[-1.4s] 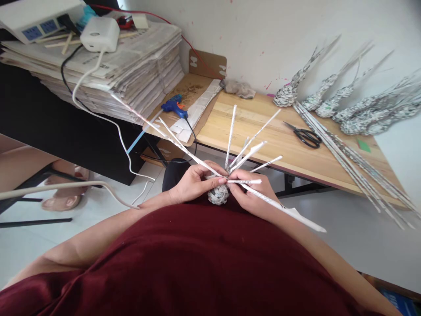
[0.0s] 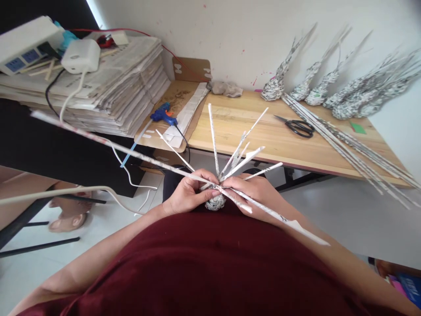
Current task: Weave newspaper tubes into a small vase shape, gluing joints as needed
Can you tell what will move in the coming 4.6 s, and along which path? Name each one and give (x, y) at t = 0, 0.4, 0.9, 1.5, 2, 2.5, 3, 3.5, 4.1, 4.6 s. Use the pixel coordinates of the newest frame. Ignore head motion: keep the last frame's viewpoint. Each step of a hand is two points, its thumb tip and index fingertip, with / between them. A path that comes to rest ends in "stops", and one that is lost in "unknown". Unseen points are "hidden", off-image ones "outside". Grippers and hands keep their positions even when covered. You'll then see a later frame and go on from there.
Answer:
small woven newspaper vase with splayed tubes: (215, 198) (215, 199) (215, 198) (216, 197) (207, 195) (208, 199) (209, 201) stops
left hand: (219, 196)/(216, 185) (218, 196)/(221, 182) (220, 184)/(218, 184) (221, 182)/(216, 181) (205, 175)/(201, 174) (206, 183)/(202, 182) (207, 183)/(202, 184) (207, 185)/(201, 185) (207, 185)/(204, 185) (207, 186)/(205, 185)
right hand: (227, 192)/(221, 192) (226, 192)/(222, 189) (224, 189)/(222, 189) (225, 182)/(223, 188) (234, 182)/(225, 177) (222, 183)/(214, 178) (214, 185)/(216, 182) (217, 190)/(214, 187) (219, 190)/(215, 187) (215, 192)/(213, 187)

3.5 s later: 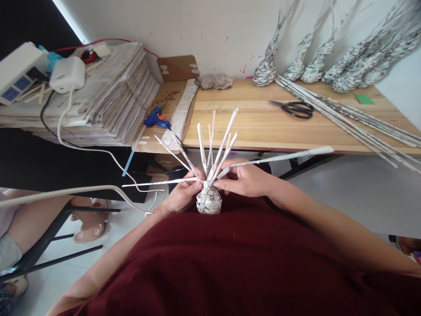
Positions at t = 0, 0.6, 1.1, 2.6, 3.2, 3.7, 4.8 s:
small woven newspaper vase with splayed tubes: (209, 199) (210, 199) (209, 200) (211, 195) (209, 198) (205, 189) (92, 176)
left hand: (204, 182)/(200, 183) (204, 182)/(202, 182) (204, 183)/(203, 182) (209, 179)/(208, 178) (208, 181)/(206, 180) (202, 179)/(204, 174) (68, 176)/(69, 177)
right hand: (214, 186)/(212, 184) (217, 186)/(213, 183) (212, 188)/(210, 184) (210, 176)/(218, 183) (211, 183)/(212, 181) (205, 176)/(203, 179) (159, 127)/(163, 119)

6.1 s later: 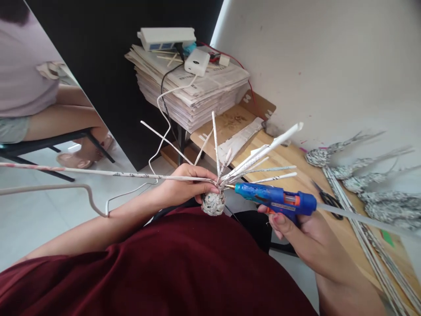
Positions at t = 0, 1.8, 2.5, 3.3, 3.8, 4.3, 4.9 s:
small woven newspaper vase with splayed tubes: (213, 201) (194, 178) (190, 158) (217, 182) (227, 216) (232, 224) (232, 226)
blue hot glue gun: (276, 198) hidden (221, 135) stops
left hand: (221, 190)/(221, 187) (195, 168)/(194, 167) (187, 146)/(187, 144) (223, 176)/(221, 171) (231, 199)/(225, 192) (238, 205)/(229, 200) (237, 209)/(230, 204)

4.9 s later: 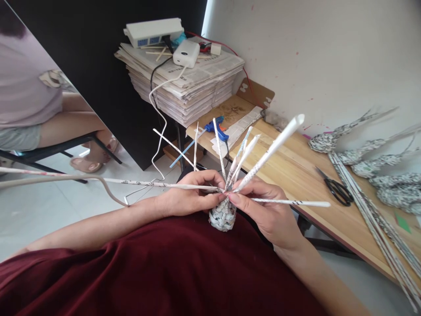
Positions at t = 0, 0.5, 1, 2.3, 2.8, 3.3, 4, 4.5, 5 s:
left hand: (227, 197)/(222, 193) (227, 201)/(224, 194) (231, 206)/(226, 198) (228, 193)/(225, 192) (230, 192)/(227, 190) (232, 191)/(227, 188) (234, 198)/(226, 195) stops
right hand: (231, 196)/(229, 200) (238, 198)/(231, 190) (240, 197)/(233, 196) (233, 197)/(233, 197) (231, 194)/(231, 193) (230, 194)/(231, 193) (236, 185)/(236, 189) (235, 191)/(236, 195) (234, 201)/(236, 198)

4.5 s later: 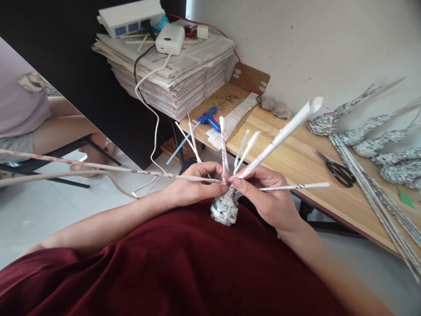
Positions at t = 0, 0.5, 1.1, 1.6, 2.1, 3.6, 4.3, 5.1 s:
small woven newspaper vase with splayed tubes: (224, 208) (224, 207) (223, 209) (223, 209) (224, 207) (228, 180) (237, 185) (228, 199)
left hand: (232, 189)/(226, 185) (229, 189)/(226, 187) (230, 191)/(225, 189) (229, 191)/(223, 189) (226, 188)/(220, 186) (227, 170)/(228, 167) (234, 167)/(238, 158) (231, 183)/(231, 167)
right hand: (232, 182)/(233, 186) (232, 193)/(234, 189) (228, 193)/(233, 191) (228, 193)/(235, 191) (234, 187)/(231, 187) (242, 180)/(245, 168) (242, 185)/(234, 171) (233, 189)/(233, 186)

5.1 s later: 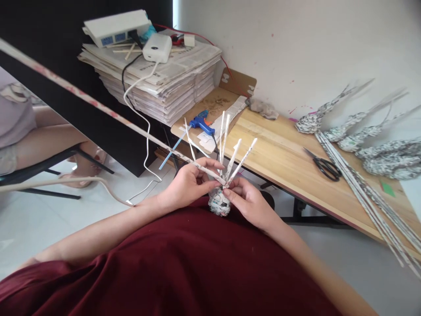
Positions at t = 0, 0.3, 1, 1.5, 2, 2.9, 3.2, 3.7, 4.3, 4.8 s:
left hand: (222, 184)/(222, 169) (224, 187)/(222, 174) (223, 186)/(219, 186) (227, 184)/(223, 181) (224, 189)/(222, 187) (220, 188)/(222, 187) (219, 187)/(215, 188) (221, 190)/(215, 191) (217, 187)/(212, 186) (224, 190)/(218, 186)

